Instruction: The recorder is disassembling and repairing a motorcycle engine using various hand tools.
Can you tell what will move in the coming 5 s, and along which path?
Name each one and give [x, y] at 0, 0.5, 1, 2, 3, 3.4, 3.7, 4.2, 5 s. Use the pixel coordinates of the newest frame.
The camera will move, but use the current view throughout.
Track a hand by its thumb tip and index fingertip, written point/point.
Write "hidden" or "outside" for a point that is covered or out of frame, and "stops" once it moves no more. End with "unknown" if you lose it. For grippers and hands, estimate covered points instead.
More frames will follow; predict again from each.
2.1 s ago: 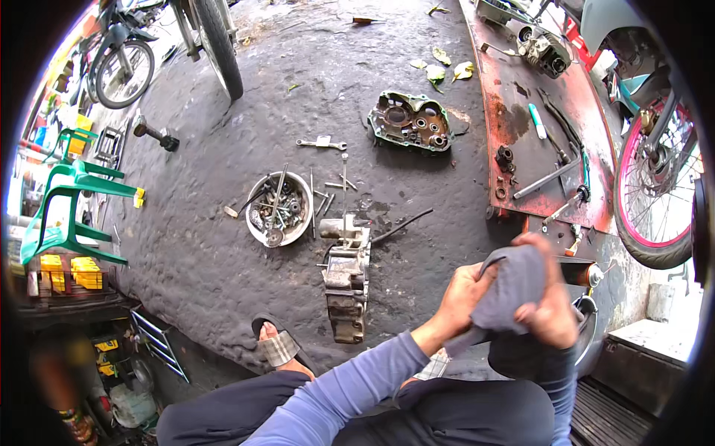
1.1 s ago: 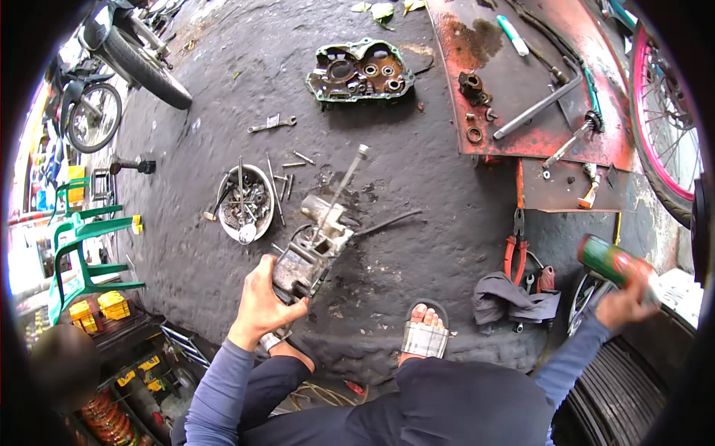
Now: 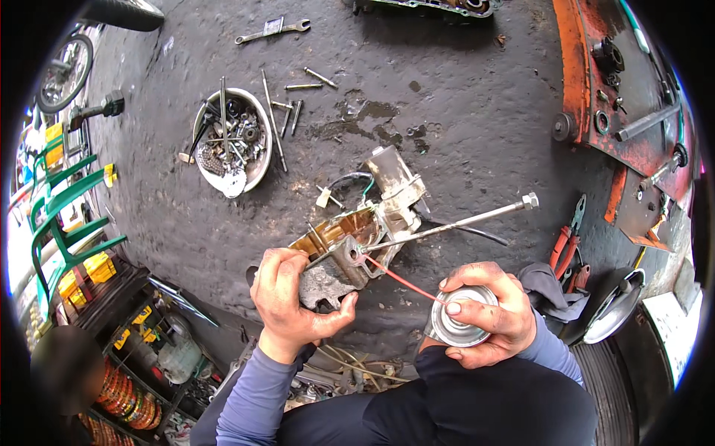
silver crankcase half with long stud: [352, 234] [352, 234] [354, 234] [366, 224] [361, 226] stops
green and orange spray can: [464, 316] [471, 315] [471, 318] [577, 202] stops
left hand: [345, 291]/[308, 259] [345, 291]/[309, 256] [346, 292]/[306, 261] [378, 280]/[338, 242] [382, 285]/[345, 248] [381, 289]/[342, 250] [382, 286]/[344, 248] [379, 288]/[343, 250] [382, 282]/[343, 244]
right hand: [447, 352]/[445, 311] [453, 358]/[461, 308] [458, 356]/[463, 309] [613, 249]/[654, 226] [567, 189]/[553, 242] [559, 177]/[550, 227] [564, 189]/[553, 244] [562, 168]/[554, 225] [562, 181]/[548, 229]

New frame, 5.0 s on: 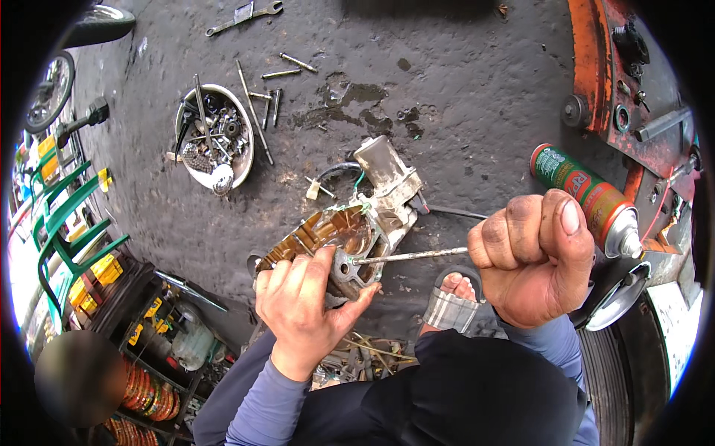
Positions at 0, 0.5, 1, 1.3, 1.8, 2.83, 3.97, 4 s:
grey cloth rag: [551, 284] [551, 284] [549, 336] [525, 352] stops
silver crankcase half with long stud: [346, 226] [367, 214] [372, 214] [377, 218] [375, 221] [360, 223] [353, 229] [352, 231]
small steel combination wrench: hidden hidden [557, 274] [560, 265] [518, 215] [525, 208] hidden hidden
left hand: [373, 284]/[329, 249] [362, 282]/[326, 246] [349, 268]/[314, 231] [361, 270]/[324, 238] [365, 272]/[330, 244] [371, 281]/[329, 245] stops
right hand: [574, 204]/[551, 249] [528, 223]/[508, 206] [554, 302]/[561, 297] [554, 275]/[561, 274] [527, 269]/[536, 208] [514, 218]/[509, 191] [526, 198]/[514, 203] [526, 197]/[515, 202]

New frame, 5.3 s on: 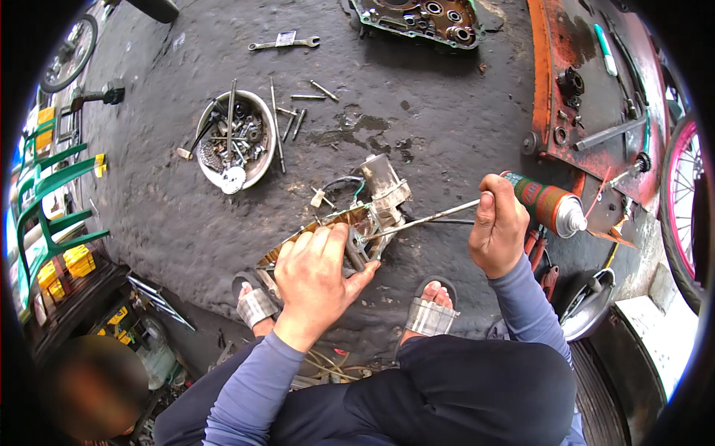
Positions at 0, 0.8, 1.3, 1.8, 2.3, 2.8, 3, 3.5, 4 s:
silver crankcase half with long stud: [355, 223] [356, 226] [360, 223] [359, 221] [356, 214] [367, 211] [364, 207] [361, 210] [361, 213]
green and orange spray can: [545, 204] [545, 204] [545, 204] [545, 204] [545, 204] [545, 204] [545, 204] [482, 332] [447, 302]
small steel combination wrench: hidden hidden hidden hidden [459, 72] [491, 332] [531, 310] stops
left hand: [370, 265]/[345, 228] [373, 262]/[347, 225] [377, 258]/[350, 220] [389, 260]/[365, 225] [389, 254]/[364, 216] [378, 255]/[349, 219] [371, 255]/[342, 219] stops
right hand: [484, 192]/[482, 186] [497, 176]/[488, 189] [493, 157]/[493, 191] [475, 194]/[496, 193] [483, 150]/[489, 144] [509, 308]/[517, 293] [530, 241]/[584, 233] [464, 348]/[515, 328] [426, 319]/[436, 288]

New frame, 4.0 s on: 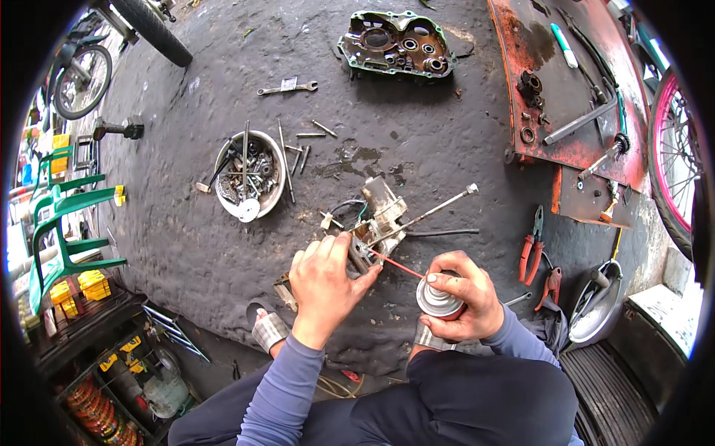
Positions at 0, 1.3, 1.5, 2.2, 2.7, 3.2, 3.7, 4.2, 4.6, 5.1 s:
grey cloth rag: [550, 329] [511, 336] [497, 339] [477, 271] [468, 270] [464, 263] stops
silver crankcase half with long stud: [363, 232] [353, 243] [353, 243] [353, 243] [353, 243] [353, 243] [363, 237] stops
green and orange spray can: [441, 297] [598, 241] stops
red-handled pliers: [532, 245] [532, 245] [532, 245] [495, 275] [502, 281] [390, 264] [386, 267] [390, 271] stops
left hand: [376, 267]/[347, 239] [504, 349]/[495, 343] [496, 334]/[484, 328] [484, 294]/[487, 277] [456, 307]/[456, 268] [378, 347]/[381, 335] [356, 279]/[335, 237] [359, 284]/[343, 244] [365, 287]/[348, 245] [365, 286]/[348, 246]
right hand: [425, 317]/[427, 280] [532, 313]/[534, 312] [529, 262]/[547, 258] [484, 309]/[474, 293] [499, 315]/[490, 299] [406, 288]/[399, 268] [399, 289]/[402, 250] [401, 301]/[410, 262] [405, 304]/[413, 270] [408, 293]/[407, 263]

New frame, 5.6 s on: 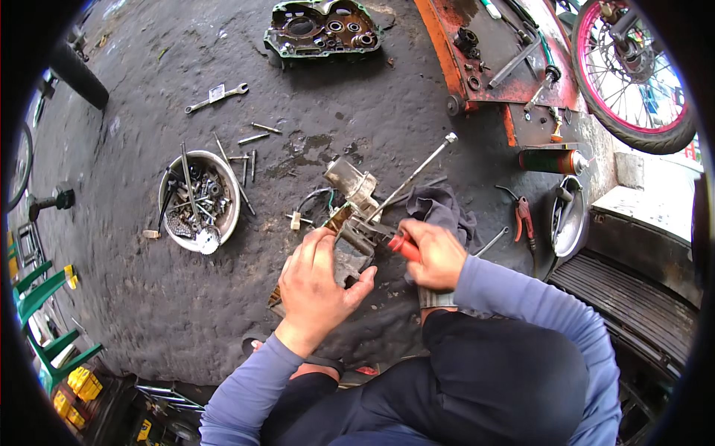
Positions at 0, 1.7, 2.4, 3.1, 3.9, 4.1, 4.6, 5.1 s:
grey cloth rag: [442, 214] [442, 214] [508, 192] [500, 227] [467, 223] [497, 220] [576, 242] [551, 246]
red-handled pliers: [397, 242] [399, 258] [422, 253] [446, 246] [498, 206] [493, 190] [455, 169] [455, 169]
left hand: [370, 272]/[336, 235] [420, 285]/[417, 269] [423, 229]/[424, 229] [468, 273]/[467, 240] [468, 294]/[463, 267] [467, 269]/[463, 234] [472, 216]/[442, 192] [501, 278]/[507, 251]
right hand: [416, 260]/[406, 238] [422, 285]/[404, 242] [539, 213]/[531, 197] [521, 205]/[503, 186] [492, 208]/[489, 201] [500, 217]/[502, 191] [562, 221]/[570, 196] [567, 249]/[568, 240]

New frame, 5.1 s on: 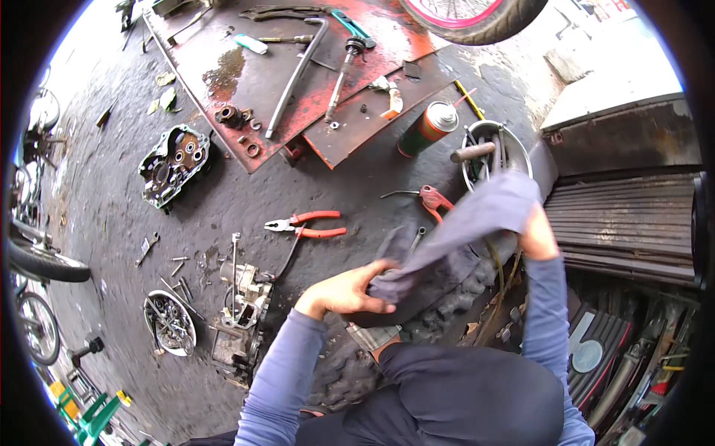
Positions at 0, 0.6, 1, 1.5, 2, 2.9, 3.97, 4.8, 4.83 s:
grey cloth rag: [458, 234] [376, 245] [422, 233] [425, 229] [369, 262] [349, 251] [313, 292] [293, 332] [292, 332]
red-handled pliers: [305, 225] [305, 225] [305, 225] [305, 225] [305, 225] [333, 230] [275, 309] [256, 321] [255, 320]
left hand: [390, 306]/[399, 270] [307, 253]/[296, 234] [395, 252]/[386, 231] [402, 255]/[401, 247] [330, 299]/[327, 295] [339, 276]/[313, 247] [256, 349]/[218, 326] [262, 369]/[250, 347] [260, 369]/[253, 351]
right hand: [493, 220]/[494, 207] [501, 265]/[498, 260] [473, 243]/[478, 227] [488, 241]/[488, 229] [383, 204]/[384, 195] [376, 256]/[347, 238] [318, 323]/[295, 307] [310, 347]/[303, 319] [309, 347]/[302, 318]

